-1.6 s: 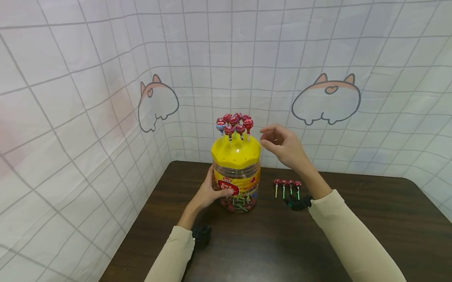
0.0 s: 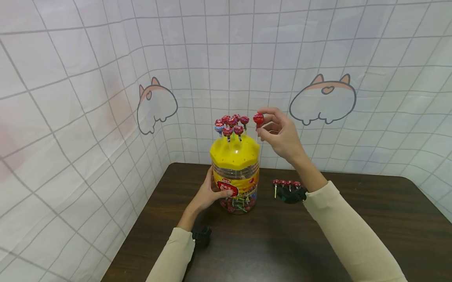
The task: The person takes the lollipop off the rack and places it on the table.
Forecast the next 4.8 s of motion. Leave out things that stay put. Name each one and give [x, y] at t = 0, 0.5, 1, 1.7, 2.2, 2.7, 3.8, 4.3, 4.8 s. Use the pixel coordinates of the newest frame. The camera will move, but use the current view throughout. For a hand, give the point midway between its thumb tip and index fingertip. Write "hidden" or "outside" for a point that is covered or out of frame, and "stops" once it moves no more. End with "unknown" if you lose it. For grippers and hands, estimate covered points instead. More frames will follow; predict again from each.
bright red lollipop with white stick: [258, 121] [268, 126] [280, 136] [298, 160] [305, 173] [306, 181] [307, 186] stops
right hand: [256, 122] [263, 127] [275, 137] [292, 160] [300, 171] [301, 179] [301, 184] stops

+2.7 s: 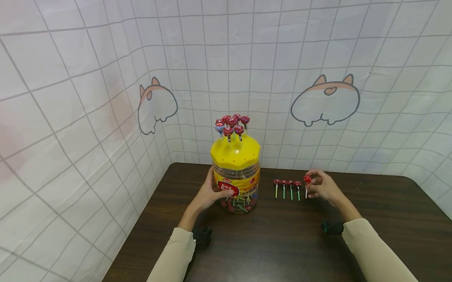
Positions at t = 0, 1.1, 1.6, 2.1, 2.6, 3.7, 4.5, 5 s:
dark red lollipop with yellow stick: [239, 132] [239, 132] [239, 132] [239, 132] [239, 132] [239, 131] [254, 120] [277, 134]
right hand: [302, 179] [302, 184] [303, 185] [302, 186] [299, 171] [240, 132] [251, 124] [273, 136]

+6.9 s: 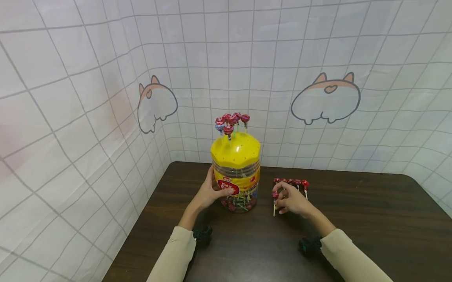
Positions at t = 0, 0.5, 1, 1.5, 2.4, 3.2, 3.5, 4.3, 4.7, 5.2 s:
dark red lollipop with yellow stick: [228, 132] [228, 132] [228, 132] [228, 132] [228, 132] [229, 132] [230, 128] [257, 143] [269, 161] [282, 175]
right hand: [272, 194] [270, 196] [269, 197] [268, 196] [265, 160] [230, 133] [230, 129] [255, 144] [267, 161] [279, 174]

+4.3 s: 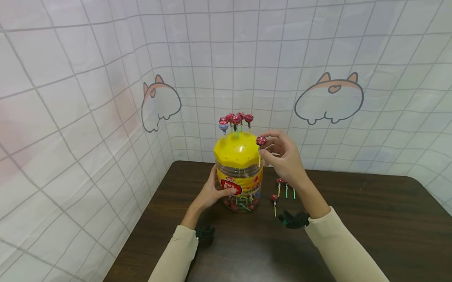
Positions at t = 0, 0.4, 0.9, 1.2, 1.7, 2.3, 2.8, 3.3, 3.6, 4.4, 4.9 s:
dark red lollipop with yellow stick: [261, 143] [272, 160] [285, 174] [286, 176] [286, 183] [285, 193] [283, 198] stops
right hand: [259, 144] [270, 161] [282, 174] [283, 176] [283, 182] [281, 192] [279, 195] [279, 197] [279, 197] [279, 197] [280, 189]

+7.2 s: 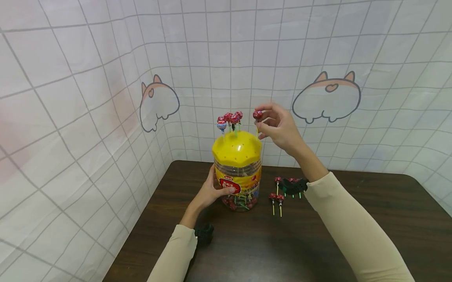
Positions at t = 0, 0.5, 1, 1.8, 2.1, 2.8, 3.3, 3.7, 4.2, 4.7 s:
dark red lollipop with yellow stick: [258, 116] [261, 124] [268, 134] [285, 159] [289, 172] [289, 189] [290, 195] stops
right hand: [253, 119] [257, 127] [264, 136] [279, 160] [283, 172] [285, 188] [284, 193] stops

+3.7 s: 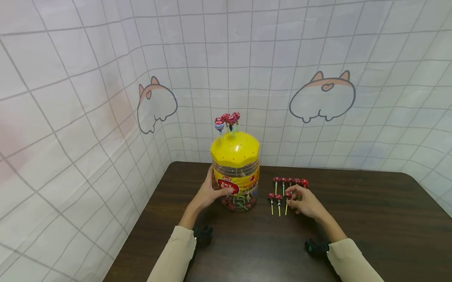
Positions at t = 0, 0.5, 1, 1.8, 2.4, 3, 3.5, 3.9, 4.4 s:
dark red lollipop with green stick: [232, 121] [232, 121] [232, 121] [232, 121] [232, 121] [232, 121] [231, 120] [231, 115] [242, 119]
right hand: [283, 194] [283, 195] [283, 195] [283, 193] [265, 163] [238, 126] [232, 122] [231, 117] [241, 121]

